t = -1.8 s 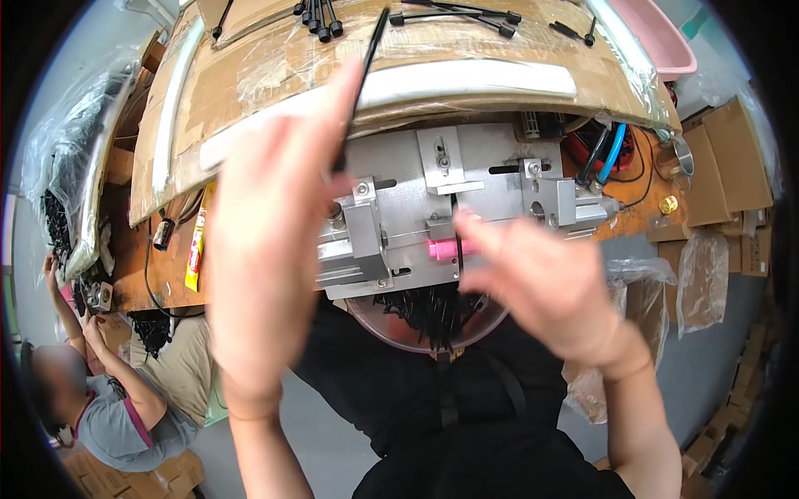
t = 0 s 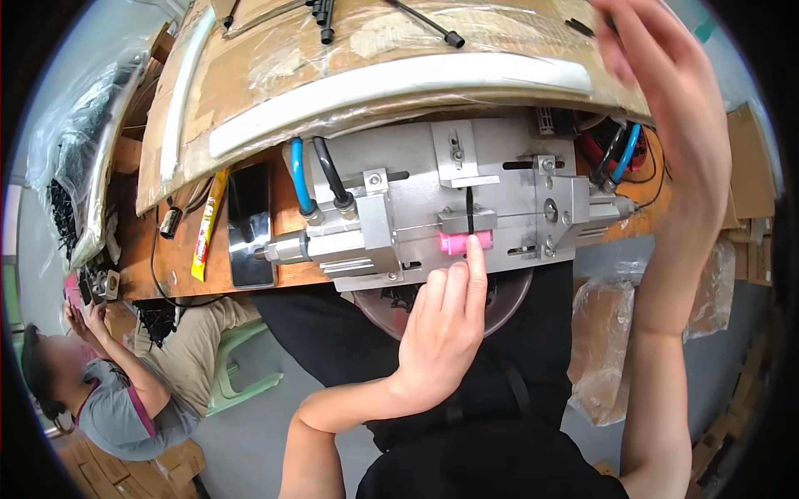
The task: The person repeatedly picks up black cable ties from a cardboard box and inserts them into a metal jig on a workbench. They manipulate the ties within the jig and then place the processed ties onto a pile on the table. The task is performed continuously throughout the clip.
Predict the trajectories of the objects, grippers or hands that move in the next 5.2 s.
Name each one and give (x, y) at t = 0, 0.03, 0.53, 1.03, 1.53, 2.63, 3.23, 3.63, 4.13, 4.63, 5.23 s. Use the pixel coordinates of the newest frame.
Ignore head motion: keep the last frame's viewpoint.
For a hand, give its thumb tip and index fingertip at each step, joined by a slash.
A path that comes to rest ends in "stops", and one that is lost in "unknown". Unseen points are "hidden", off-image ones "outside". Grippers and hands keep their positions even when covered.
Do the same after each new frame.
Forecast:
black cable tie: (609, 21) (622, 27) (469, 236) hidden hidden hidden hidden hidden hidden hidden hidden
black cable tie: (328, 15) (328, 15) (327, 31) (460, 233) (458, 231) hidden hidden hidden hidden hidden hidden
black cable tie: (418, 16) (418, 16) (418, 16) (470, 78) (525, 171) (463, 236) (463, 236) hidden hidden hidden hidden
black cable tie: hidden hidden hidden hidden hidden outside (392, 147) (467, 224) (472, 240) hidden hidden
black cable tie: hidden hidden hidden hidden hidden (402, 13) (402, 13) (402, 13) outside (459, 234) (474, 242)
black cable tie: hidden hidden hidden hidden hidden hidden (493, 15) (503, 13) (519, 18) (585, 50) (500, 238)
left hand: (456, 296)/(470, 238) (454, 295)/(466, 238) (332, 44)/(331, 31) (444, 301)/(455, 247) (456, 299)/(462, 239) (333, 15)/outside (392, 245)/(405, 173) (459, 293)/(468, 232) (390, 68)/(413, 24) (448, 300)/(461, 243) (454, 319)/(461, 253)
right hand: (588, 25)/(577, 3) (604, 56)/(595, 35) (468, 289)/(473, 244) (433, 41)/(428, 13) (518, 257)/(519, 215) (493, 185)/(491, 141) (498, 21)/(474, 5) (529, 10)/outside (510, 14)/(510, 4) (584, 77)/(574, 48) (492, 292)/(504, 246)

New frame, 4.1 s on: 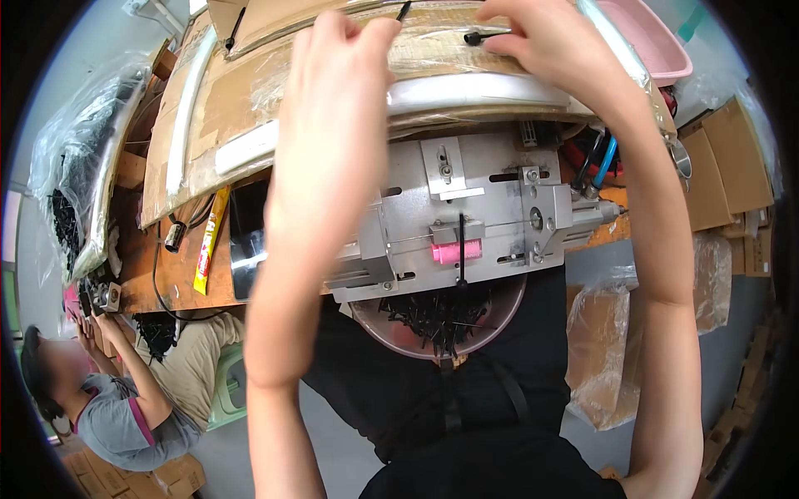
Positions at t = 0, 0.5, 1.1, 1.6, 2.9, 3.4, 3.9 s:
black cable tie: (402, 15) (450, 245) (464, 252) hidden hidden hidden hidden
black cable tie: (502, 35) (560, 63) (490, 247) (462, 250) (600, 315) (620, 292) (609, 287)
black cable tie: (236, 26) (236, 26) (236, 26) (236, 26) (217, 44) (448, 247) (455, 233)
left hand: (380, 89)/(401, 46) (442, 310)/(452, 254) (448, 328)/(452, 262) (367, 295)/(350, 216) (218, 49)/(222, 37) (444, 326)/(452, 273) (450, 307)/(464, 243)
right hand: (493, 31)/(493, 21) (559, 89)/(550, 61) (484, 300)/(493, 254) (462, 303)/(459, 248) (647, 408)/(607, 307) (653, 393)/(642, 337) (652, 375)/(641, 350)

